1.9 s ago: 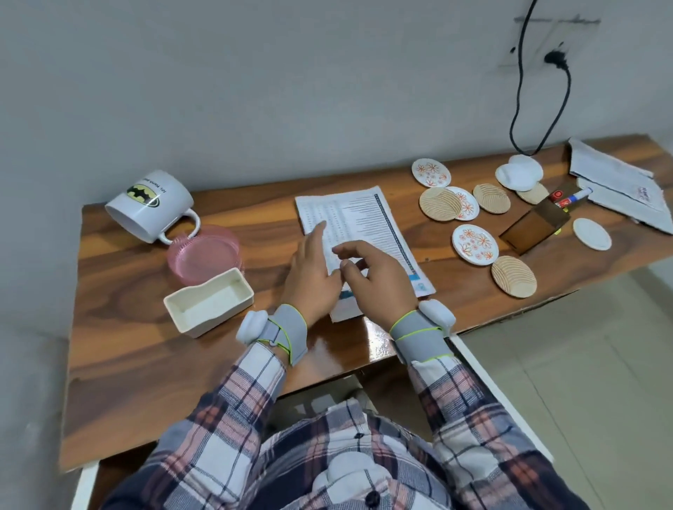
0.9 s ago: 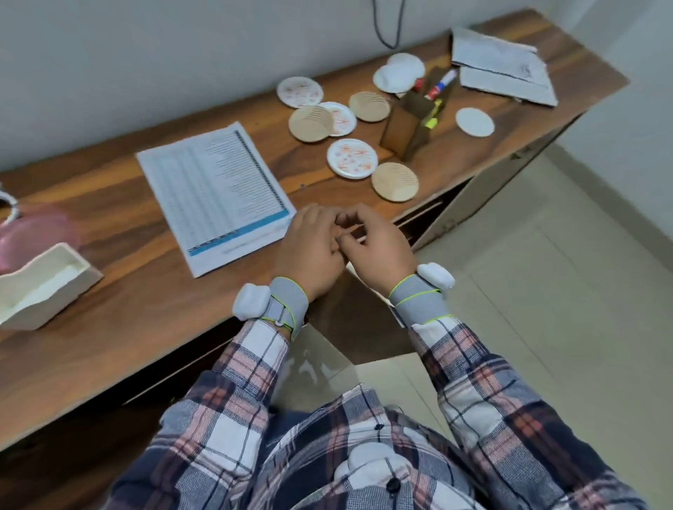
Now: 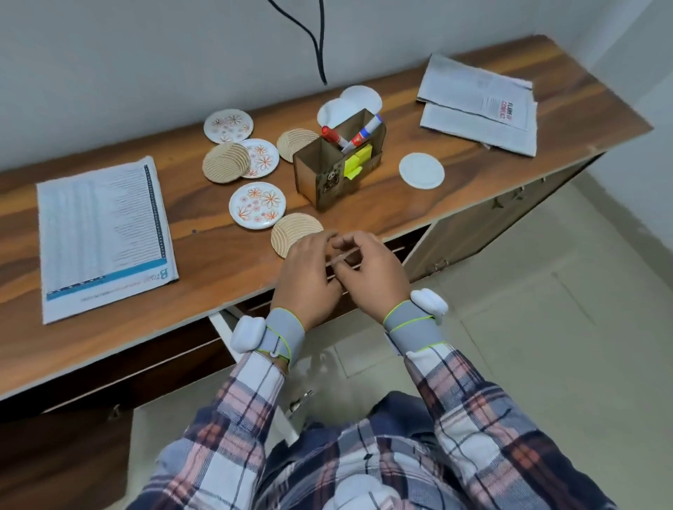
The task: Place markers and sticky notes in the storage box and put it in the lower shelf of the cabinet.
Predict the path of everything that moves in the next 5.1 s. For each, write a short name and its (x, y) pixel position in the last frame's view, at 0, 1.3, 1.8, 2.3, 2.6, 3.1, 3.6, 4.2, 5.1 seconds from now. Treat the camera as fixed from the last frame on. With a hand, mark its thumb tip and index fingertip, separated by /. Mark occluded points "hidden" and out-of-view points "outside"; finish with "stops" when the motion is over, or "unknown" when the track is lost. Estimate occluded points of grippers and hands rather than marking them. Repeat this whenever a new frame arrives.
tan grooved coaster: (226, 162) (226, 162) (184, 178) stops
tan-free white round lid with handle: (339, 114) (339, 114) (339, 114) (339, 114) (356, 118) (302, 131) (328, 125) stops
left hand: (334, 274)/(333, 233) (284, 160)/(263, 137) (235, 177)/(214, 166) (301, 130)/(292, 116) (356, 120)/(357, 99) (324, 129)/(317, 120) (362, 130)/(366, 104) (375, 124)/(378, 104) (340, 183)/(319, 154)
right hand: (336, 263)/(334, 247) (299, 149)/(289, 141) (269, 178)/(262, 155) (311, 120)/(302, 112) (366, 90)/(363, 87) (361, 108)/(358, 115) (376, 106)/(373, 115) (386, 103)/(382, 110) (361, 167)/(346, 162)

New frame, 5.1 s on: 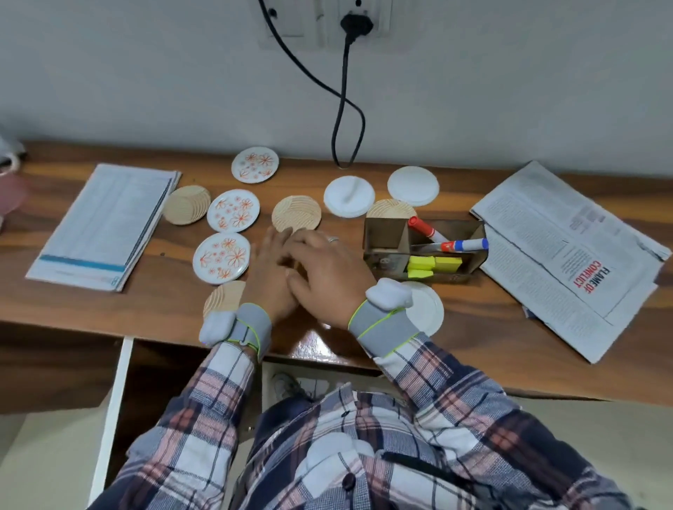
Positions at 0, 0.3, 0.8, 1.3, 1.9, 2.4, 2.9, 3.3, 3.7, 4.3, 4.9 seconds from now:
tan grooved coaster: (224, 302) (232, 311) (290, 288) (304, 282) stops
folded magazine with red headline: (568, 258) (568, 258) (568, 258) (568, 258) (568, 258) (568, 258) (568, 258) (568, 258) (576, 241) (578, 233) (576, 245)
grey notebook with blue spine: hidden hidden hidden hidden hidden hidden hidden (548, 311) (561, 301) (550, 290) (541, 298)
left hand: (304, 267)/(298, 228) (299, 306)/(277, 274) (345, 298)/(336, 265) (353, 295)/(346, 263) (389, 297)/(357, 250) (403, 323)/(378, 301) (443, 354)/(437, 328) (515, 351)/(496, 314) (558, 335)/(528, 274) (548, 319)/(538, 294) (554, 292)/(529, 276)
right hand: (292, 274)/(286, 259) (318, 315)/(312, 304) (364, 327)/(355, 303) (397, 331)/(386, 309) (424, 318)/(417, 304) (464, 328)/(463, 318) (455, 347)/(461, 324) (530, 356)/(534, 326) (565, 355)/(570, 309) (576, 340)/(570, 306) (567, 315)/(571, 285)

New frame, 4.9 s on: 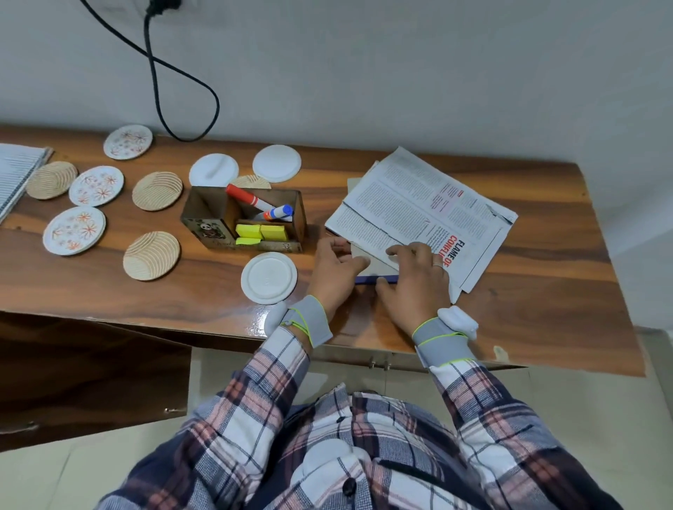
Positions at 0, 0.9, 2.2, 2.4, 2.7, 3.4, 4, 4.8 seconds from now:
brown wooden organizer with markers and sticky notes: (244, 219) (249, 219) (182, 241) (114, 286) outside outside outside outside
folded magazine with red headline: (423, 221) (409, 225) (409, 225) (409, 225) hidden hidden hidden hidden
left hand: (367, 259)/(348, 245) (231, 272)/(205, 257) (166, 259)/(109, 250) (93, 319)/(21, 327) outside outside outside outside
right hand: (381, 280)/(390, 253) (277, 235)/(303, 191) (228, 239)/(232, 205) (156, 285)/(150, 250) (44, 385)/(31, 349) outside outside outside

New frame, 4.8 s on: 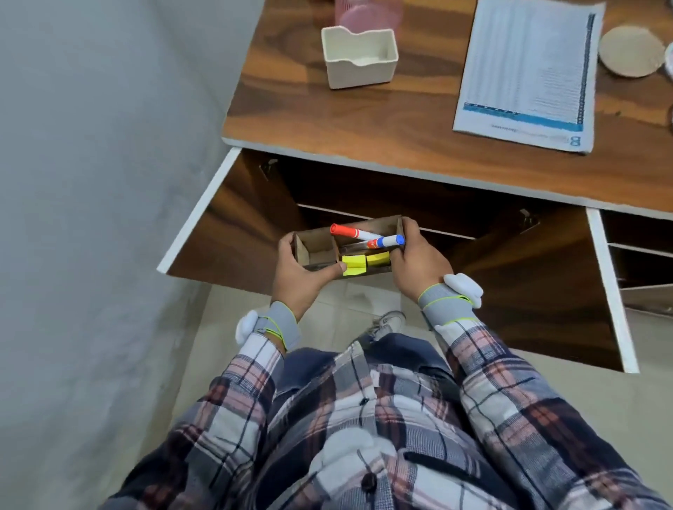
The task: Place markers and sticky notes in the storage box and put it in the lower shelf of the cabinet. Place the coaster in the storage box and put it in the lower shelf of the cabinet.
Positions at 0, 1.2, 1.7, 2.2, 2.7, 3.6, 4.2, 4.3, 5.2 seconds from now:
brown wooden organizer with markers and sticky notes: (348, 248) (341, 234) (347, 196) (347, 170) (332, 161) (334, 175) (334, 175) hidden hidden
left hand: (343, 267)/(305, 235) (323, 247)/(316, 231) (338, 213)/(321, 198) unknown
right hand: (396, 246)/(398, 217) (347, 249)/(367, 240) (354, 195)/(375, 191) (334, 191)/(339, 190) (332, 189)/(336, 190) (326, 259)/(329, 250) (346, 233)/(351, 211) (340, 217)/(344, 192) (362, 57)/(374, 58)

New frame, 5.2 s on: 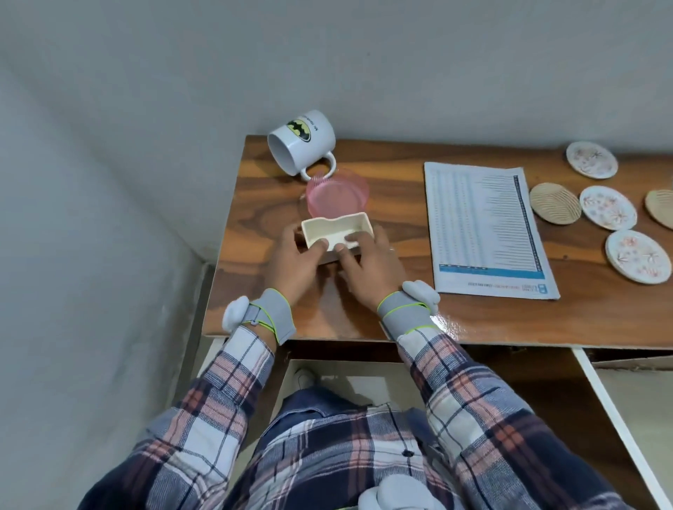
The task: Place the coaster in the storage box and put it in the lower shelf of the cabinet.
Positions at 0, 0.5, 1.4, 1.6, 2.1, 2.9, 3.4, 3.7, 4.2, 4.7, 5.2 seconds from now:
cream plastic storage box: (338, 236) (472, 266) outside outside outside outside outside outside outside outside outside
tan grooved coaster: (661, 207) (661, 207) (661, 207) (661, 207) (661, 207) (661, 207) (661, 207) (661, 207) (662, 208) outside outside
left hand: (324, 243)/(310, 229) (442, 261)/(453, 255) outside outside outside outside outside outside outside outside/(668, 263) outside/(670, 258)
right hand: (341, 245)/(350, 239) (477, 264)/(487, 237) outside outside outside outside outside outside outside outside outside

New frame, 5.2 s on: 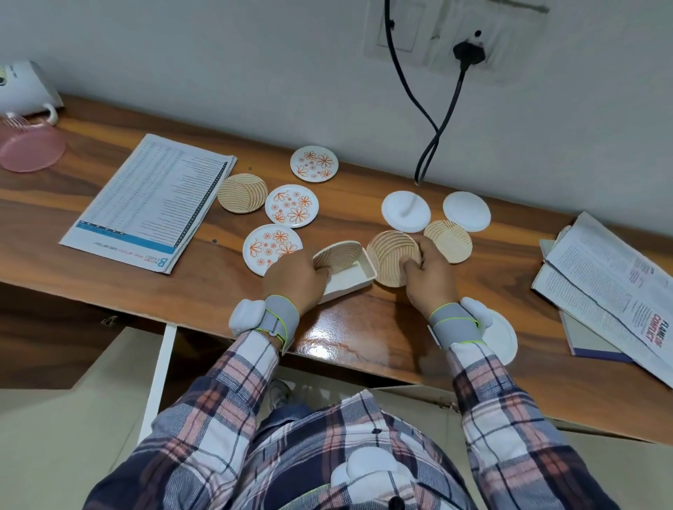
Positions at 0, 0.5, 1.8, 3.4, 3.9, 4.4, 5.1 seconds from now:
cream plastic storage box: (342, 273) (342, 278) (354, 273) hidden hidden (342, 260) (352, 256)
tan grooved coaster: (338, 256) (336, 249) (349, 246) hidden hidden hidden (348, 221)
tan grooved coaster: (393, 258) (343, 261) (351, 254) hidden hidden hidden (350, 229)
tan grooved coaster: (448, 241) (448, 241) (403, 247) hidden hidden hidden (355, 233)
tan grooved coaster: (242, 193) (242, 193) (242, 193) (236, 191) (232, 197) (313, 158) (361, 238)
left hand: (325, 266)/(316, 263) (350, 271)/(335, 259) (348, 262)/(338, 261) unknown
right hand: (406, 257)/(407, 234) (362, 259)/(349, 236) (379, 256)/(410, 216) (232, 212)/(241, 193) (214, 216)/(242, 188) (296, 184)/(331, 121) (340, 247)/(370, 213)

